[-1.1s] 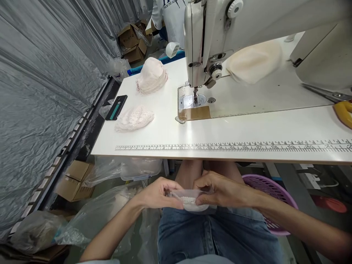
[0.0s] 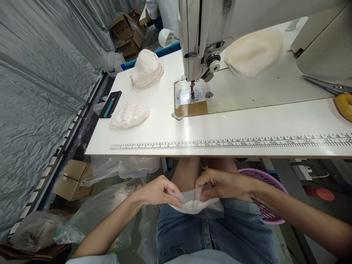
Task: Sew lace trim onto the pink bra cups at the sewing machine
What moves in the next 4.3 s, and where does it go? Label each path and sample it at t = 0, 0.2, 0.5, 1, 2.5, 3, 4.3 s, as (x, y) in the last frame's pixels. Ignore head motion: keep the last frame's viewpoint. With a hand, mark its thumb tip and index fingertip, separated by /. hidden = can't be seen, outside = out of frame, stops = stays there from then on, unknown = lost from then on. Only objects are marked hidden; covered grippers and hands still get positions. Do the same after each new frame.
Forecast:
pale pink lace and sheer mesh fabric bundle: (195, 204) (192, 205) (169, 191) (161, 194) (170, 196) (170, 199) (172, 199)
left hand: (184, 208)/(187, 204) (183, 206)/(185, 202) (172, 178)/(170, 180) (149, 183)/(148, 170) (168, 202)/(168, 201) (168, 203)/(172, 202) (164, 205)/(170, 201)
right hand: (199, 202)/(201, 206) (200, 203)/(200, 203) (179, 197)/(172, 183) (158, 181)/(156, 184) (170, 199)/(177, 197) (176, 202)/(178, 195) (180, 193)/(184, 194)

